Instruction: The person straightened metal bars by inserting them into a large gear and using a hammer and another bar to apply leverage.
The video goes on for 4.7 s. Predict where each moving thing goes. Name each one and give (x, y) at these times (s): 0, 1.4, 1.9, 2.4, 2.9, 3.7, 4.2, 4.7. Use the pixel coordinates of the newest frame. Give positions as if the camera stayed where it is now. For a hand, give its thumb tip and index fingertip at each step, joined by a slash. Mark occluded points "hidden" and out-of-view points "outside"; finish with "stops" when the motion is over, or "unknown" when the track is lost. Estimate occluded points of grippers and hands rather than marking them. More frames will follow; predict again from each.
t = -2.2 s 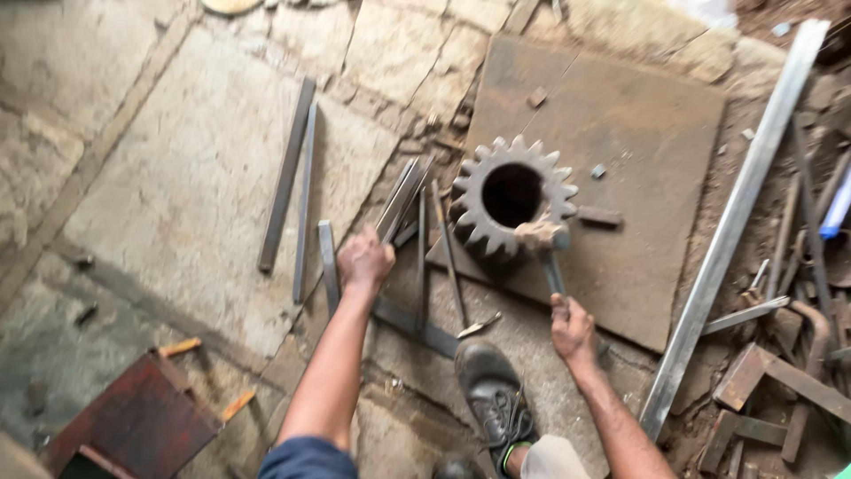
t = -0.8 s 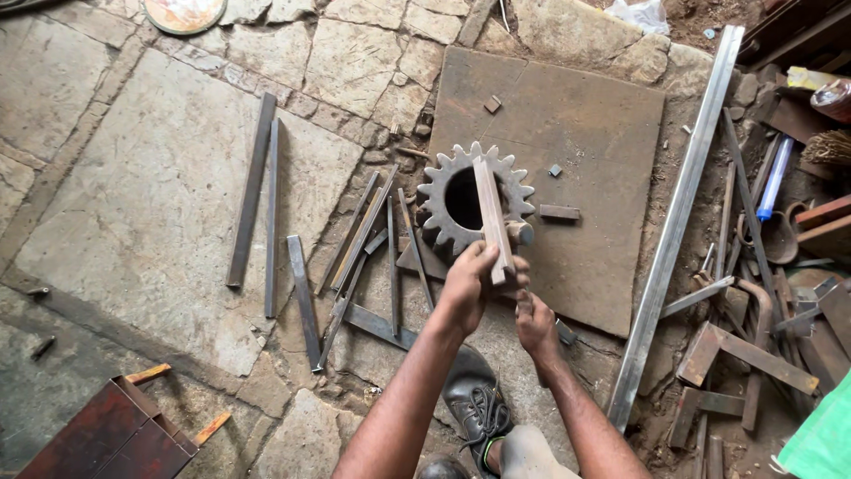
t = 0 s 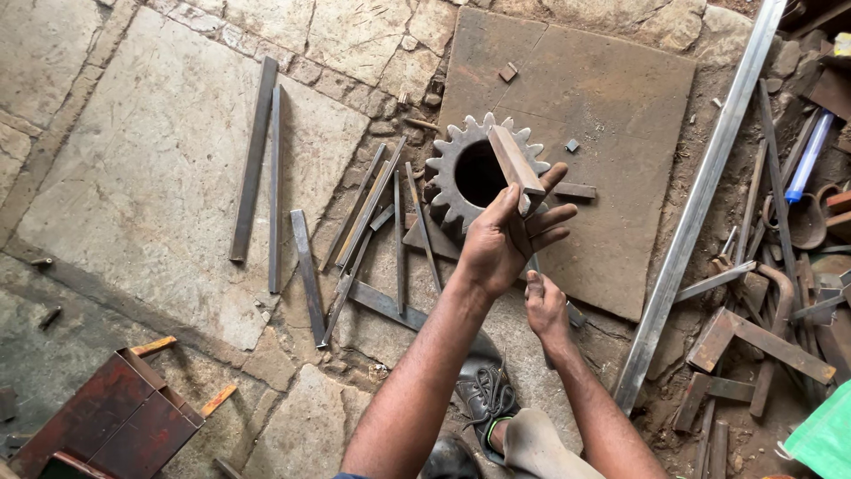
hammer: (532, 259) (589, 203) (667, 230) (548, 245) (541, 247) stops
grey angle iron piece: (516, 166) (470, 230) (460, 248) (412, 254) (271, 211) (305, 193) (258, 167) (258, 197)
left hand: (506, 183)/(531, 164) (471, 276)/(469, 282) (452, 280)/(438, 294) (411, 289)/(398, 306) (316, 282)/(306, 278) (313, 220)/(323, 240) (246, 229)/(246, 223) (347, 252)/(346, 245)
right hand: (533, 271)/(529, 295) (585, 250)/(557, 261) (620, 284)/(599, 289) (558, 285)/(561, 286) (550, 280)/(558, 299) (544, 284)/(549, 308) stops

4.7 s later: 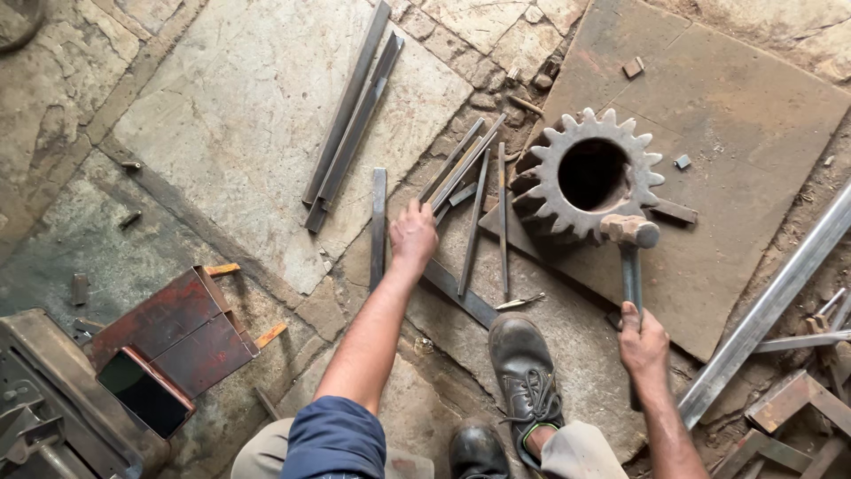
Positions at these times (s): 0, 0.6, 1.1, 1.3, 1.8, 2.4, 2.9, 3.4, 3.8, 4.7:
hammer: (630, 269) (627, 271) (625, 271) (626, 271) (640, 281) (590, 254) (615, 276) (620, 288) (618, 286) outside
rusty angle iron piece: (461, 168) (460, 170) (451, 178) (489, 242) (508, 251) (506, 252) (557, 212) (619, 193) (638, 176) (585, 175)
left hand: (426, 223)/(426, 216) (419, 205)/(416, 204) (429, 201)/(414, 207) (459, 270)/(441, 283) (485, 279)/(463, 288) (484, 284)/(465, 295) (526, 257)/(521, 274) (604, 233)/(633, 228) (632, 207)/(673, 209) (558, 233)/(550, 251)
right hand: (629, 305)/(624, 329) (626, 308)/(622, 329) (625, 306)/(621, 325) (625, 308)/(622, 325) (635, 320)/(617, 335) (605, 294)/(604, 309) (617, 310)/(605, 333) (620, 309)/(608, 333) (620, 311)/(608, 335) (812, 317)/(775, 300)

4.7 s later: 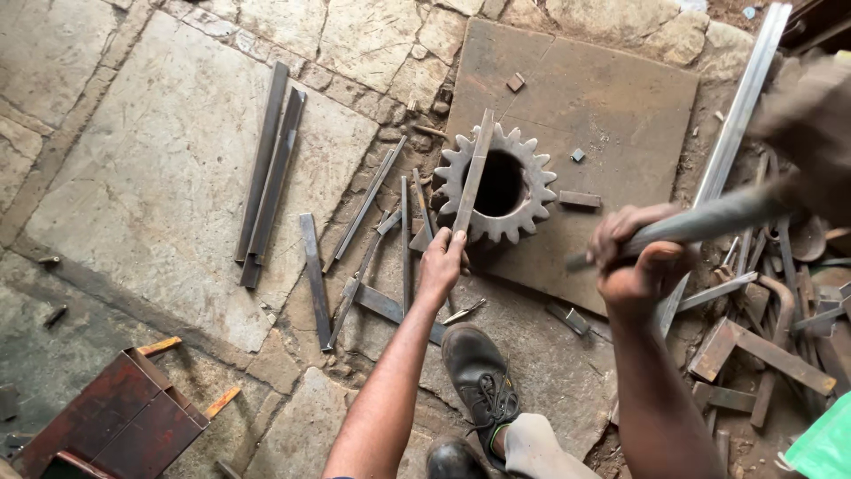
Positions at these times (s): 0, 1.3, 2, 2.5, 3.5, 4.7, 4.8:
hammer: (738, 206) (572, 240) (573, 245) (722, 224) (551, 247) stops
rusty angle iron piece: (473, 177) (493, 197) (511, 172) (473, 176) (333, 200) (259, 198) (259, 198)
thin square steel rod: (352, 291) (352, 291) (352, 291) (352, 291) (352, 291) (487, 212) (494, 208)
left hand: (461, 232)/(461, 249) (490, 217)/(502, 215) (500, 179)/(534, 164) (457, 233)/(441, 210) (321, 250)/(304, 249) (468, 271)/(473, 282) (480, 272)/(485, 285)
right hand: (638, 249)/(614, 243) (568, 271)/(574, 289) (569, 276)/(573, 299) (676, 279)/(659, 285) (553, 276)/(563, 293) (547, 279)/(555, 296) (546, 278)/(554, 296)

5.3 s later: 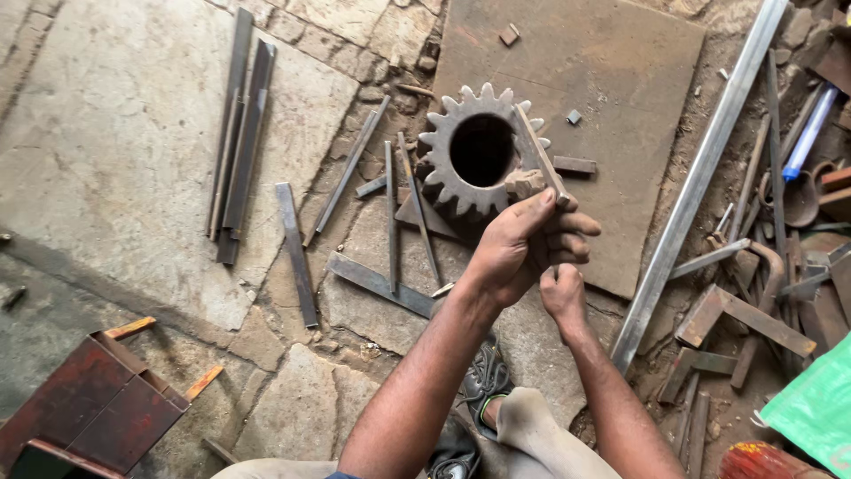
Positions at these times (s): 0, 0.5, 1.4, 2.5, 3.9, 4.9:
hammer: (535, 200) (534, 201) (563, 189) (555, 217) (590, 202) (554, 200)
thin square steel rod: (540, 154) (540, 158) (508, 183) (521, 158) (508, 145) (498, 200)
left hand: (543, 193)/(567, 207) (538, 191)/(560, 216) (488, 238)/(487, 257) (512, 194)/(546, 204) (494, 213)/(502, 234) (473, 256)/(468, 290)
right hand: (545, 264)/(544, 282) (545, 265)/(542, 283) (564, 229)/(564, 239) (562, 251)/(560, 261) (589, 240)/(571, 239) (559, 235)/(570, 252)

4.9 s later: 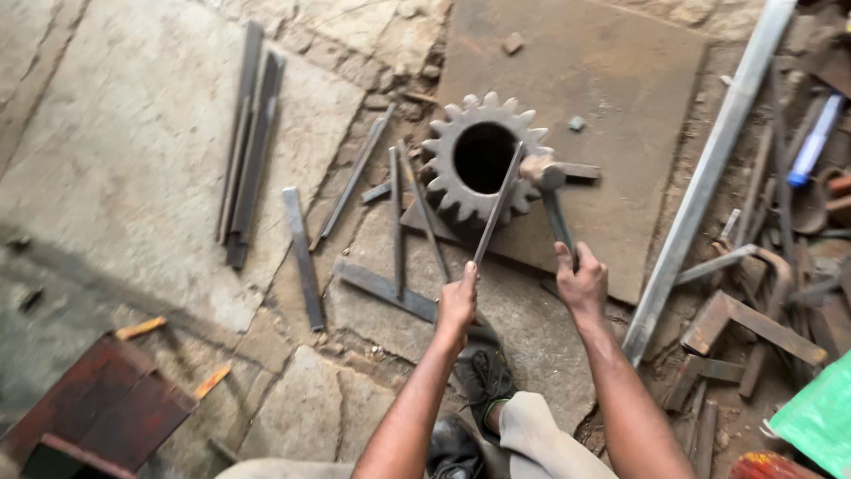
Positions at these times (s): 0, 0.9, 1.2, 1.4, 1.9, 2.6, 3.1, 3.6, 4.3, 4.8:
hammer: (553, 209) (543, 218) (544, 218) (544, 220) (545, 227) (552, 211) (557, 224) (595, 220) (564, 190) (549, 208)
thin square steel rod: (497, 209) (259, 238) stops
thin square steel rod: (347, 184) (347, 184) (344, 183) (361, 199) (482, 197) (525, 161) (523, 183) (506, 164) (490, 211) (294, 207)
left hand: (472, 264)/(467, 297) (312, 249)/(307, 232) (316, 252)/(311, 245) (367, 264)/(369, 254) (470, 271)/(478, 276) (523, 190)/(552, 209) (520, 207)/(538, 236) (491, 226)/(497, 247) (463, 275)/(460, 288) (283, 288)/(244, 281)
right hand: (558, 244)/(569, 261) (546, 250)/(555, 265) (548, 251)/(555, 265) (547, 252)/(554, 262) (547, 256)/(555, 267) (550, 258)/(553, 269) (566, 269)/(556, 285) (585, 255)/(565, 251) (569, 236)/(568, 246) (562, 253)/(558, 247)

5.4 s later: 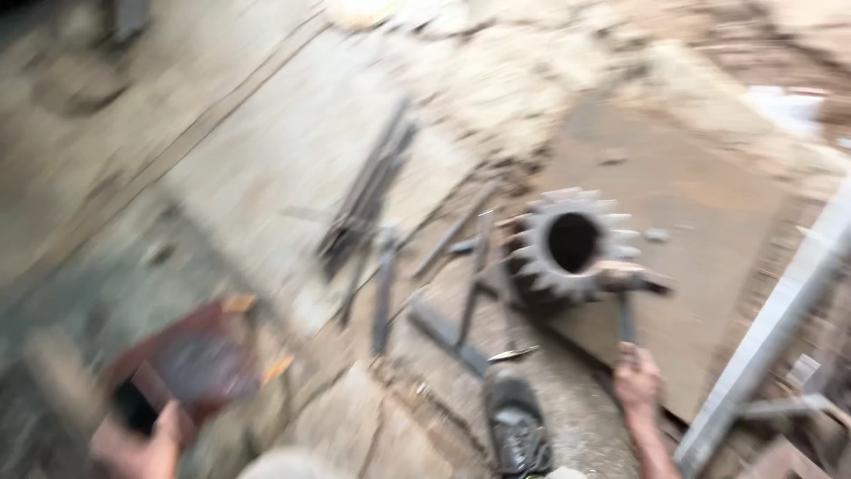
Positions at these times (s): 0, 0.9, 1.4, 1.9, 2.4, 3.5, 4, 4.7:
hammer: (626, 310) (621, 302) (625, 302) (623, 308) (623, 310) (624, 312) (631, 265) (628, 305)
dark square steel rod: (473, 279) (473, 279) (481, 264) (582, 234) (617, 264) (591, 250) (577, 274) (628, 269)
left hand: (224, 346)/(181, 337) (493, 304)/(475, 280) (478, 301)/(473, 292) (547, 293)/(547, 299) (592, 306)/(616, 316) (567, 302)/(568, 321) (550, 323)/(544, 341) (578, 278)/(598, 292)
right hand: (628, 351)/(626, 342) (620, 335)/(614, 346) (624, 335)/(619, 345) (622, 342)/(617, 352) (619, 342)/(614, 350) (627, 350)/(612, 364) (634, 299)/(630, 307) (623, 339)/(622, 354)

